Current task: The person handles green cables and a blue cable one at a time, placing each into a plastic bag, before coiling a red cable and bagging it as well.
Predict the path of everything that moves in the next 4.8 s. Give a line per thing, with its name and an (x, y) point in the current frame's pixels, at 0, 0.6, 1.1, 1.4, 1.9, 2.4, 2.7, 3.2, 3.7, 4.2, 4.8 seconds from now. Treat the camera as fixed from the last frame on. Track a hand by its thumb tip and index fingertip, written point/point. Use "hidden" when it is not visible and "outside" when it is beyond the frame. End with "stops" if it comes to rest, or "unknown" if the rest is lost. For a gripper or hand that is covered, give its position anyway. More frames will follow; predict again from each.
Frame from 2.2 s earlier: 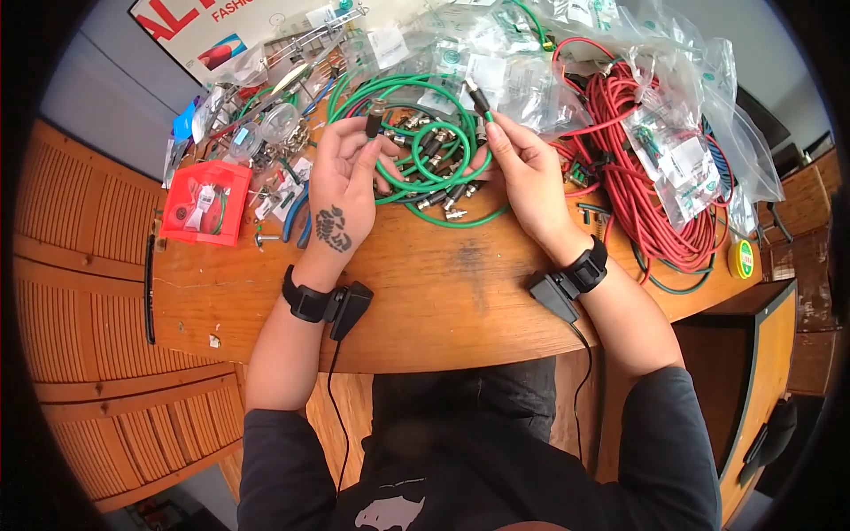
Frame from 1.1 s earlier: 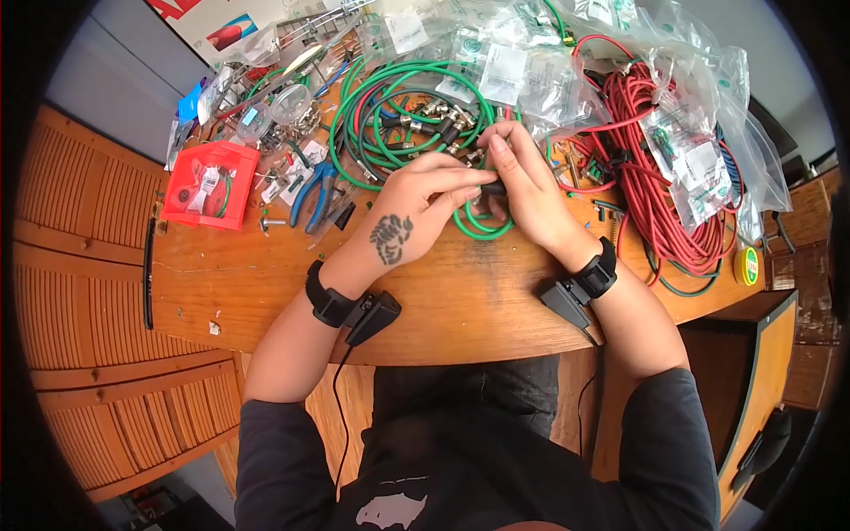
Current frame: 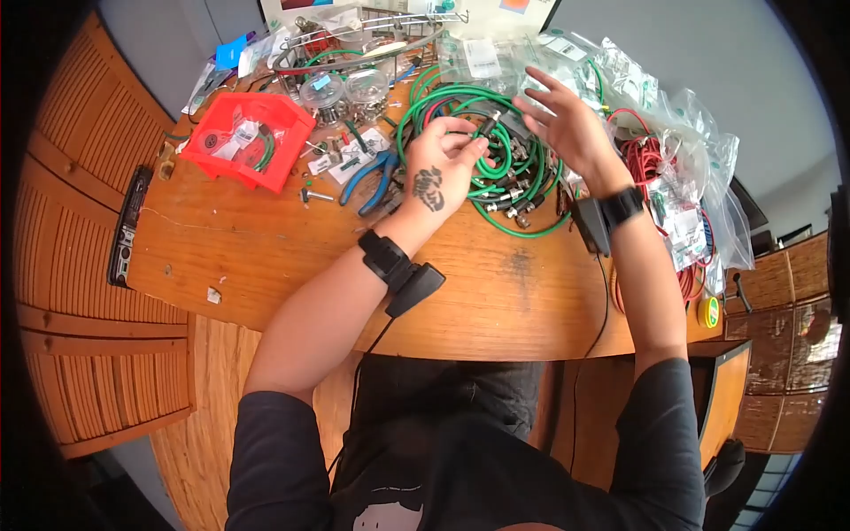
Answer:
short green coiled cable: (489, 149) (460, 126) (488, 130) (490, 137) (500, 152) (507, 151) (509, 155) (511, 152) (517, 174) (519, 198) (522, 183)
clear plastic bag with white label: (555, 80) (568, 100) (548, 163) (554, 163) (560, 164) (557, 167) (549, 171) (540, 163) (545, 173) (539, 202) (535, 191)
left hand: (484, 140)/(474, 129) (467, 127)/(455, 119) (466, 119)/(459, 114) (465, 122)/(461, 119) (478, 135)/(474, 133) (482, 133)/(479, 129) (485, 140)/(483, 137) (486, 138)/(490, 130) (496, 152)/(501, 145) (510, 173)/(513, 163) (506, 165)/(512, 141)
right hand: (542, 94)/(529, 73) (582, 91)/(592, 74) (565, 155)/(570, 134) (569, 159)/(574, 143) (570, 160)/(577, 130) (557, 172)/(570, 130) (558, 173)/(565, 129) (546, 177)/(558, 133) (551, 180)/(563, 132) (543, 181)/(544, 141) (551, 167)/(550, 144)

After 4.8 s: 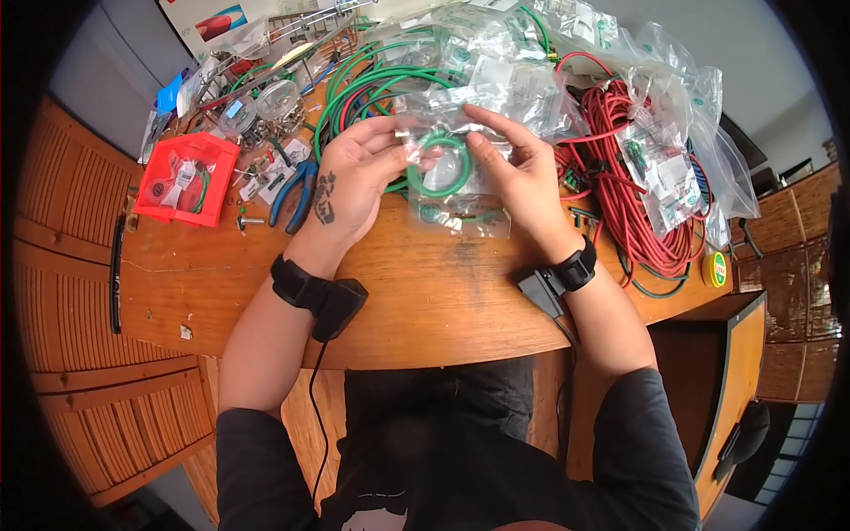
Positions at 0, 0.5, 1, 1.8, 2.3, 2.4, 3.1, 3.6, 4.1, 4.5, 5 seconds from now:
short green coiled cable: (440, 165) (426, 187) (426, 177) (437, 183) (445, 168) (445, 165) (452, 159) (460, 159) (462, 161) (464, 167) (466, 167)
clear plastic bag with white label: (456, 170) (449, 186) (437, 182) (442, 191) (454, 176) (454, 173) (449, 165) (454, 166) stops
left hand: (412, 149)/(420, 119) (411, 159)/(421, 136) (413, 159)/(424, 140) (410, 155)/(408, 133) (420, 145)/(419, 124) (421, 148)/(422, 131) (414, 139)/(418, 135) (412, 144)/(412, 136) (420, 155)/(421, 141) (425, 154)/(432, 143) (440, 158)/(429, 134)
right hand: (472, 138)/(469, 110) (462, 151)/(450, 115) (459, 157)/(438, 116) (463, 149)/(438, 121) (475, 134)/(458, 109) (478, 132)/(460, 107) (490, 125)/(480, 92) (489, 128)/(477, 103) (486, 133)/(473, 103) (467, 146)/(466, 113) (483, 138)/(476, 103)

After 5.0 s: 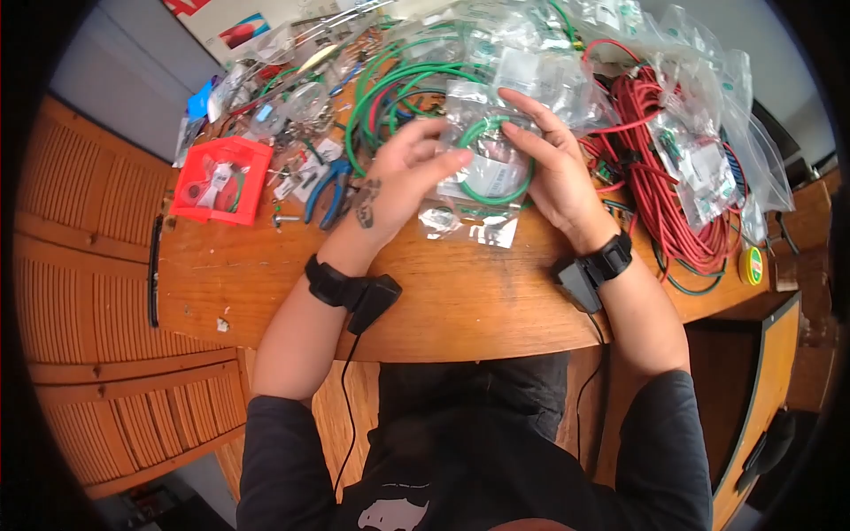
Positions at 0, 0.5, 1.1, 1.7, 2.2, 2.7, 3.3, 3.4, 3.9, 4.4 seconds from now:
short green coiled cable: (494, 161) (293, 125) (199, 174) (214, 180) stops
clear plastic bag with white label: (481, 165) (300, 144) (204, 172) (213, 179) stops
short dark blue cable: hidden hidden hidden hidden hidden (480, 64) (449, 83) (463, 98) (464, 115) (467, 99)
left hand: (465, 152)/(456, 129) (262, 122)/(261, 99) (181, 175)/(180, 168) (186, 163)/(175, 169) (380, 125)/(370, 121) (394, 82)/(397, 62) (403, 111)/(396, 86) (419, 119)/(419, 90) (403, 112)/(439, 95) (462, 159)/(458, 138)
right hand: (508, 130)/(499, 95) (498, 147)/(486, 93) (505, 150)/(481, 103) (507, 144)/(485, 104) (539, 127)/(522, 100) (499, 134)/(499, 96) (521, 116)/(507, 100) (512, 123)/(502, 107) (514, 120)/(509, 115) (510, 120)/(495, 121)

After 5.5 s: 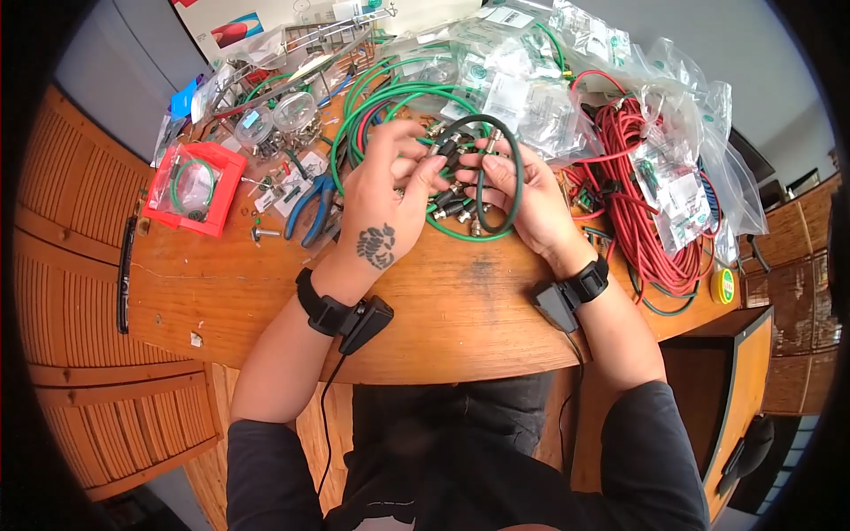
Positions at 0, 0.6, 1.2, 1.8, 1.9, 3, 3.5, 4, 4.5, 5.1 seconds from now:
short dark blue cable: (486, 170) (460, 146) (452, 143) (448, 154) (448, 156) (448, 165) (443, 162) (439, 157) (446, 159) (435, 151)
left hand: (435, 159)/(431, 142) (445, 186)/(449, 182) (426, 142)/(429, 136) (419, 142)/(435, 138) (423, 143)/(440, 139) (418, 153)/(411, 130) (421, 158)/(413, 131) (418, 158)/(412, 133) (424, 156)/(432, 136) (410, 151)/(404, 128)
right hand: (494, 158)/(480, 142) (491, 162)/(480, 157) (489, 161)/(482, 157) (476, 183)/(477, 139) (475, 184)/(477, 140) (455, 206)/(471, 136) (451, 219)/(446, 173) (458, 196)/(466, 134) (465, 184)/(472, 139) (522, 154)/(515, 135)

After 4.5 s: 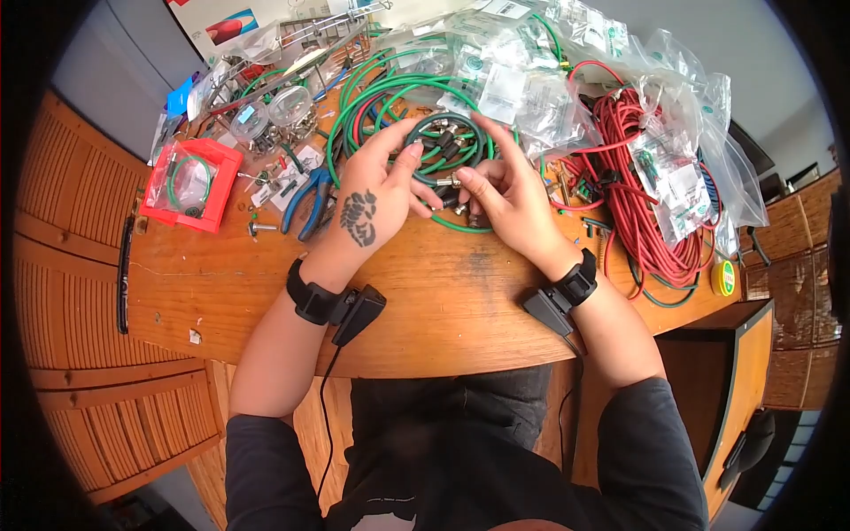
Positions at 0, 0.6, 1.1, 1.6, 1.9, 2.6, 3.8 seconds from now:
short dark blue cable: (442, 150) (432, 142) (433, 144) (381, 109) (380, 110) (383, 109) (441, 157)
clear plastic bag with white label: (525, 102) (525, 102) (530, 100) (538, 102) (505, 120) (457, 224) (459, 204)
left hand: (419, 147)/(428, 126) (406, 142)/(400, 119) (407, 143)/(404, 117) (360, 116)/(363, 100) (356, 116)/(361, 97) (361, 115)/(361, 96) (413, 150)/(416, 118)
right hand: (462, 175)/(469, 130) (519, 144)/(512, 126) (522, 146)/(522, 115) (530, 124)/(553, 103) (541, 122)/(543, 99) (470, 204)/(470, 192) (494, 160)/(484, 161)

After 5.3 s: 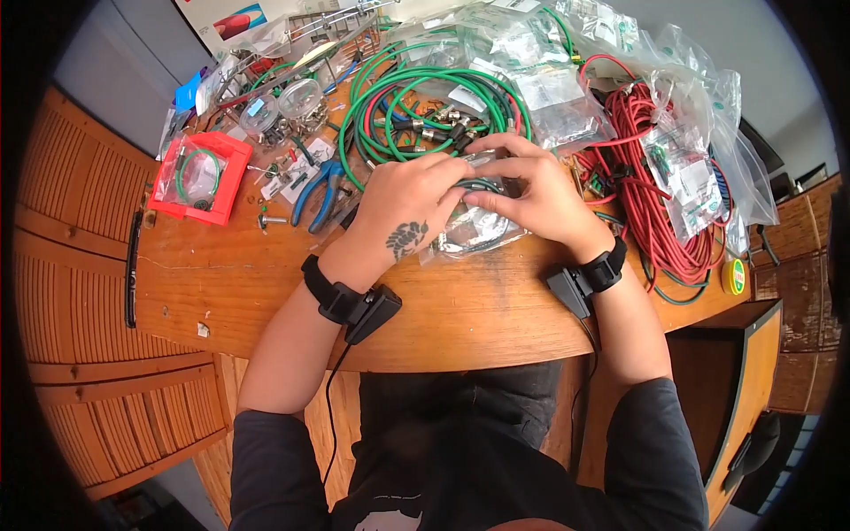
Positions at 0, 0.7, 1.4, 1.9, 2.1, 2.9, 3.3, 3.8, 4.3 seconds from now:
short dark blue cable: (475, 206) (483, 217) (489, 220) (489, 212) (488, 213) (487, 184) (476, 156) (461, 158) (188, 118)
clear plastic bag with white label: (475, 216) (479, 215) (477, 213) (484, 212) (484, 213) (484, 179) (477, 151) (457, 156) (183, 117)
left hand: (458, 189)/(464, 174) (440, 203)/(452, 188) (445, 179)/(446, 170) (448, 197)/(457, 186) (449, 193)/(453, 187) (440, 147)/(426, 117) (443, 145)/(436, 126) (433, 150)/(426, 140) (165, 152)/(165, 151)
right hand: (478, 194)/(472, 174) (485, 194)/(484, 179) (495, 198)/(484, 181) (492, 189)/(486, 175) (490, 189)/(484, 174) (499, 159)/(504, 117) (515, 131)/(535, 81) (523, 126)/(548, 81) (534, 137)/(542, 85)

